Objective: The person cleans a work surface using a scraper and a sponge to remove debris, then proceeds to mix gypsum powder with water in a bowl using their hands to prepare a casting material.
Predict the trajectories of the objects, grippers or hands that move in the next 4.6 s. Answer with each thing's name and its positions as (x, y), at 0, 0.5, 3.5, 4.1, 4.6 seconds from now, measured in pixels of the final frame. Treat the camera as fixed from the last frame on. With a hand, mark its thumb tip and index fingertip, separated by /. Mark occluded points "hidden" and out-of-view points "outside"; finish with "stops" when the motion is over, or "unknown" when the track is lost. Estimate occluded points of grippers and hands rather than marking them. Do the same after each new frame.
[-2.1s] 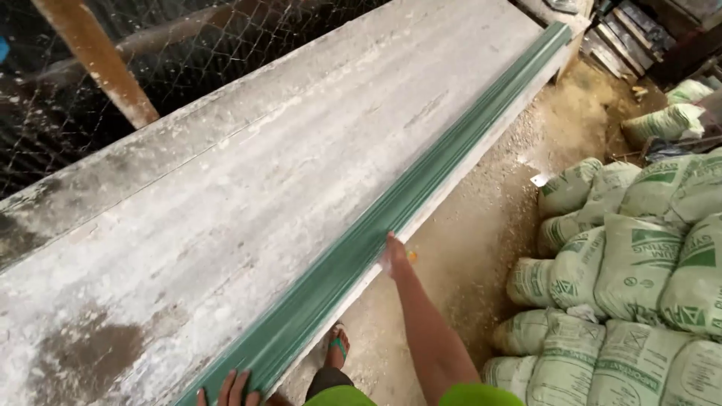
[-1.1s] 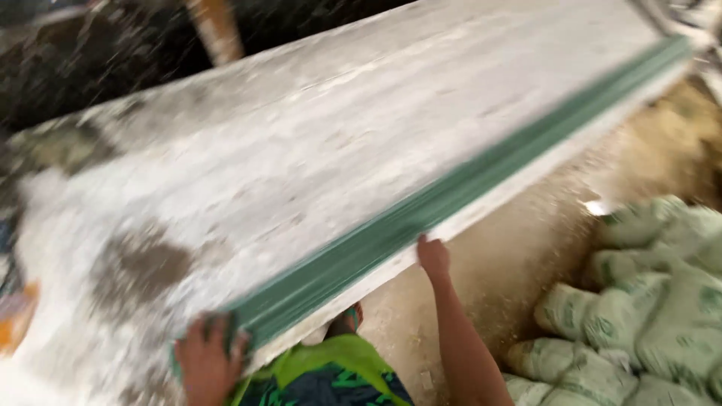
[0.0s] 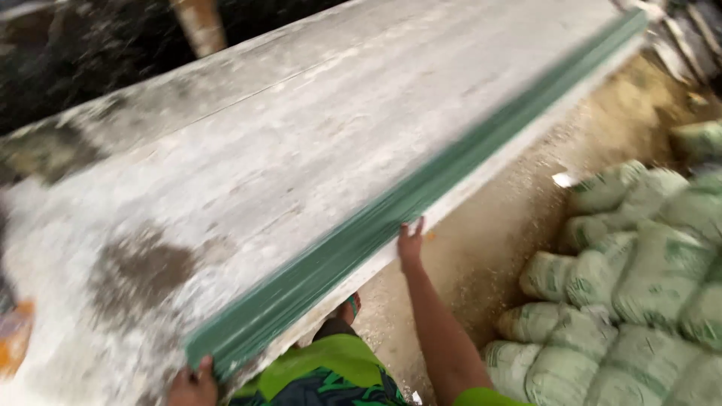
long dark green cornice mold: (406, 205) (407, 212) (424, 233) stops
long olive green cornice mold: hidden hidden (384, 135) (373, 137) (341, 154)
left hand: (210, 353)/(198, 370) (220, 352)/(214, 384) (236, 261)/(228, 260) (168, 264)/(154, 256) (160, 258)/(168, 269)
right hand: (409, 228)/(421, 219) (420, 226)/(437, 217) (403, 125)/(400, 138) (379, 150)/(388, 135) (322, 187)/(322, 156)

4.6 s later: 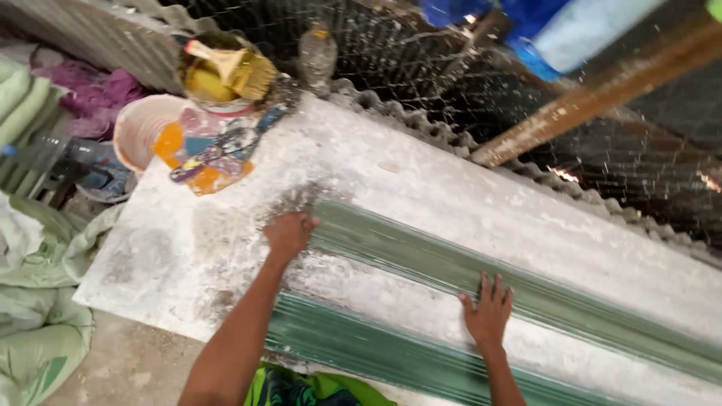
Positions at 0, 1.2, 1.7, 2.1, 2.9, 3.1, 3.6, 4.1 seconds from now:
orange plastic mixing bucket: (149, 133) (150, 130) outside (125, 223) (158, 243) stops
small white plastic tub: hidden (161, 135) (161, 135) (224, 225) (219, 242) (218, 239) (209, 239) (202, 232)
left hand: (317, 218)/(309, 226) (149, 160)/(142, 166) outside (33, 272)/(43, 263) (110, 212)/(118, 206) (83, 199)/(122, 184) (109, 203)/(115, 190) (136, 235)/(124, 212)
right hand: (459, 294)/(484, 272) (167, 222)/(171, 201) (145, 202)/(152, 185) (118, 241)/(134, 190) (119, 214)/(181, 215) (132, 209)/(185, 208) (133, 210)/(142, 212) (141, 217)/(162, 211)

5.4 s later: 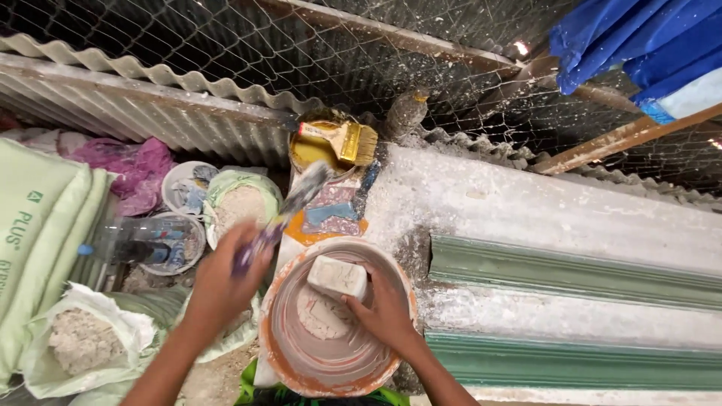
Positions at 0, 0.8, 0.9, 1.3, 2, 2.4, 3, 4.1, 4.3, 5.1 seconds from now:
orange plastic mixing bucket: (337, 316) (337, 316) (337, 316) (337, 316) (338, 298) (335, 303) (336, 313) (335, 313) (335, 313) (348, 312)
small white plastic tub: (337, 279) (353, 291) (351, 303) (358, 289) (376, 240) stops
purple-handled metal scraper: (280, 220) (263, 308) (313, 326) (292, 318) hidden hidden (288, 286) (288, 286) hidden hidden
left hand: (269, 257)/(262, 230) (289, 366)/(271, 329) (303, 370)/(290, 338) (289, 367)/(283, 329) (282, 280)/(283, 254) (256, 279)/(270, 260) (294, 356)/(304, 297) (331, 281)/(325, 251) (280, 264)/(273, 234) (291, 291)/(291, 270)
right hand: (344, 298)/(359, 262) (351, 320)/(370, 281) (352, 323)/(363, 285) (370, 301)/(385, 274) (391, 235)/(390, 239) (419, 288)/(401, 271) (378, 255)/(372, 227) (367, 280)/(391, 257) (406, 275)/(391, 258) (404, 284)/(382, 276)

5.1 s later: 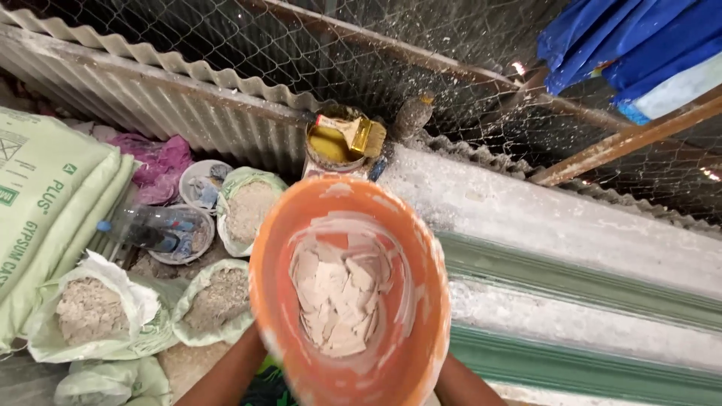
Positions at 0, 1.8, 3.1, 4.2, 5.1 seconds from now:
orange plastic mixing bucket: (347, 291) (301, 289) (304, 282) (320, 277) (309, 285)
purple-handled metal scraper: hidden hidden hidden (315, 249) (326, 267)
left hand: (296, 259)/(298, 243) (335, 282)/(338, 290) (254, 270)/(254, 264) (321, 273)/(315, 260) (322, 289)/(321, 285)
right hand: (403, 252)/(382, 252) (298, 258)/(280, 234) (299, 239)/(286, 219) (342, 223)/(331, 206) (334, 224)/(326, 209)

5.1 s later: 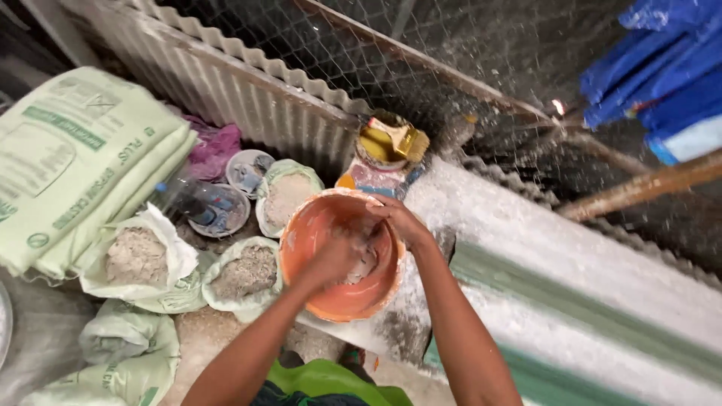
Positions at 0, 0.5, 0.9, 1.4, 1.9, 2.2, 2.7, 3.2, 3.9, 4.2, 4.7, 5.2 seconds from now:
orange plastic mixing bucket: (342, 255) (355, 248) (325, 247) (325, 257) (336, 254) (321, 251) (337, 260) (333, 252) (324, 245) (328, 248) (314, 244) (311, 240)
purple-handled metal scraper: (367, 233) (364, 249) (312, 252) hidden hidden hidden (350, 318) (378, 278) (344, 325) (293, 361) (261, 259) (303, 294)
left hand: (359, 253)/(356, 252) (356, 270)/(358, 264) (345, 253)/(341, 256) (329, 260)/(328, 263) (341, 245)/(342, 249) (352, 269)/(343, 271) (376, 271)/(374, 274) (371, 254)/(371, 262) (349, 291)/(341, 308) (328, 314)/(330, 314) (305, 254)/(303, 263) (336, 260)/(332, 267)
right hand: (374, 204)/(368, 191) (401, 247)/(410, 223) (356, 231)/(354, 210) (350, 220)/(346, 199) (369, 227)/(364, 206) (353, 225)/(340, 203) (372, 242)/(374, 221) (369, 231)/(373, 213) (360, 226)/(365, 208) (362, 223)/(370, 205) (339, 216)/(338, 194) (335, 216)/(332, 194)

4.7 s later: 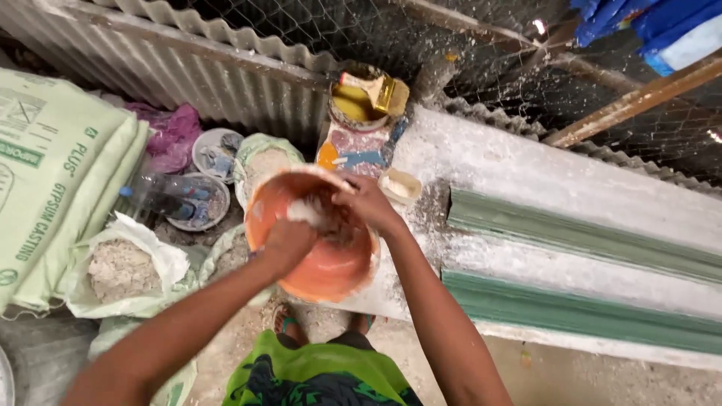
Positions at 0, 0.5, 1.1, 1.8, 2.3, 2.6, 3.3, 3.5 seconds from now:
orange plastic mixing bucket: (311, 233) (307, 231) (312, 230) (323, 218) (375, 231) (419, 237) (147, 318) (105, 274)
purple-handled metal scraper: (257, 257) (309, 282) (200, 233) (216, 198) (285, 240) (346, 204) (336, 217) (336, 217)
left hand: (303, 243)/(303, 253) (336, 243)/(333, 249) (257, 220)/(264, 223) (280, 192)/(285, 194) (290, 227)/(293, 234) (337, 216)/(341, 205) (78, 353)/(126, 355) (52, 323)/(68, 321)
right hand: (333, 199)/(326, 175) (329, 201)/(320, 176) (333, 199)/(320, 177) (356, 188)/(344, 167) (415, 250)/(424, 234) (462, 261)/(463, 233) (184, 255)/(187, 254) (167, 238)/(172, 256)

